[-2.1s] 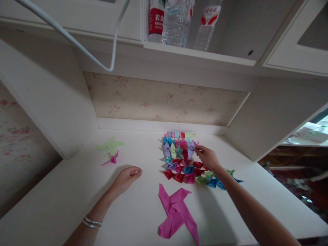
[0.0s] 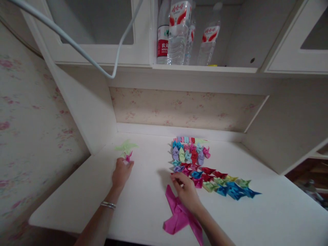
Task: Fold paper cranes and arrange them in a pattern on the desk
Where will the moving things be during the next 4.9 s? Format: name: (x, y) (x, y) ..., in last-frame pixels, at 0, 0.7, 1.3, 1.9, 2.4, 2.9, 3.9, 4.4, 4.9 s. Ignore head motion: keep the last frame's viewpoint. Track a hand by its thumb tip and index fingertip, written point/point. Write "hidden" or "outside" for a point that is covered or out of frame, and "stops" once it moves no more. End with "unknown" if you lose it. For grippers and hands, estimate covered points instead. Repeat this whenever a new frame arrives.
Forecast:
small pink paper crane: (128, 158) (150, 160) (168, 167) (175, 168) (170, 173) stops
left hand: (132, 161)/(125, 159) (152, 163)/(153, 160) (165, 178)/(170, 169) (166, 173)/(167, 170) (168, 175)/(171, 175) (169, 175)/(171, 173) (169, 177)/(171, 176) (170, 178)/(170, 182) (168, 180)/(170, 183)
right hand: (176, 180)/(171, 180) (168, 177)/(168, 175) (170, 173)/(171, 175) (177, 171)/(175, 171) (172, 174)/(169, 174) (171, 174)/(169, 175) (169, 176)/(167, 176) (170, 174)/(170, 179) (171, 173)/(171, 181)

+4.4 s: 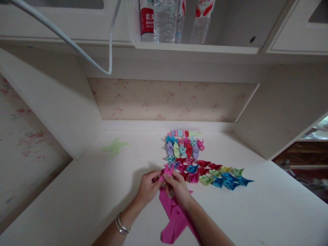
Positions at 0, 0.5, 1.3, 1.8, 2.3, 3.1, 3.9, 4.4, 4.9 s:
small pink paper crane: (167, 172) (167, 172) (166, 171) (160, 166) (163, 168) (164, 167) (165, 166) (166, 167) (167, 161)
left hand: (165, 177)/(166, 181) (163, 180)/(165, 183) (164, 178)/(166, 180) (159, 172)/(161, 169) (162, 172)/(163, 169) (162, 172)/(163, 170) (161, 172)/(164, 171) (155, 163)/(157, 164) (169, 153)/(171, 156)
right hand: (165, 174)/(165, 180) (166, 172)/(166, 181) (166, 173)/(165, 179) (163, 176)/(165, 166) (164, 173)/(162, 177) (165, 173)/(162, 176) (166, 173)/(165, 178) (167, 172)/(166, 177) (170, 169)/(167, 171)

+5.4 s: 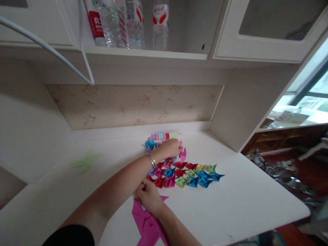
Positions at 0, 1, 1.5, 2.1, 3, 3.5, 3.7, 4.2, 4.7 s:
light green paper pinwheel: (86, 161) (86, 161) (86, 161) (86, 161) (83, 161) (86, 161) (97, 156) (120, 182) (125, 189)
left hand: (181, 150)/(181, 152) (177, 151)/(179, 153) (164, 151)/(167, 153) (127, 191)/(131, 186) unknown

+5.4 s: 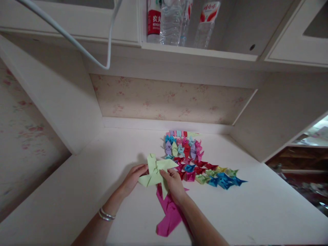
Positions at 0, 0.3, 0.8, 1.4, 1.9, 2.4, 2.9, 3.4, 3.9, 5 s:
light green paper pinwheel: (157, 172) (160, 169) (162, 168) (165, 166) (165, 166) (164, 166) (153, 176) stops
left hand: (149, 167)/(152, 169) (148, 167)/(151, 170) (149, 168)/(152, 169) (144, 163)/(146, 168) (147, 166)/(144, 172) (145, 164)/(144, 171) (145, 165)/(145, 159) (144, 164)/(145, 163) (144, 162)/(145, 163) (142, 161)/(143, 158)
right hand: (162, 169)/(160, 173) (165, 168)/(164, 173) (167, 167)/(167, 174) (170, 166)/(169, 169) (169, 165)/(169, 168) (169, 166)/(168, 169) (158, 174)/(157, 177) (157, 175)/(156, 177) stops

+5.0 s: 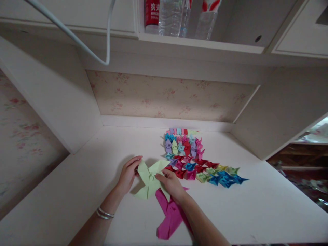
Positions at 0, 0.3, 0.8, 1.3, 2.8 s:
light green paper pinwheel: (151, 176) (151, 176) (152, 176) (152, 176) (196, 209)
left hand: (141, 160)/(142, 157) (141, 161)/(143, 157) (140, 159)/(143, 157) (140, 159)/(142, 157) (143, 169)/(144, 171)
right hand: (155, 175)/(154, 176) (156, 174)/(154, 175) (156, 174)/(154, 175) (156, 174)/(154, 175) (204, 201)/(208, 203)

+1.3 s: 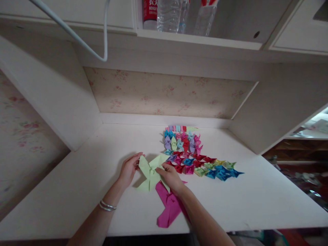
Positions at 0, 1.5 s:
light green paper pinwheel: (152, 172) (194, 201)
left hand: (140, 155)/(142, 153) (143, 164)/(144, 166)
right hand: (156, 169)/(154, 170) (202, 193)/(205, 195)

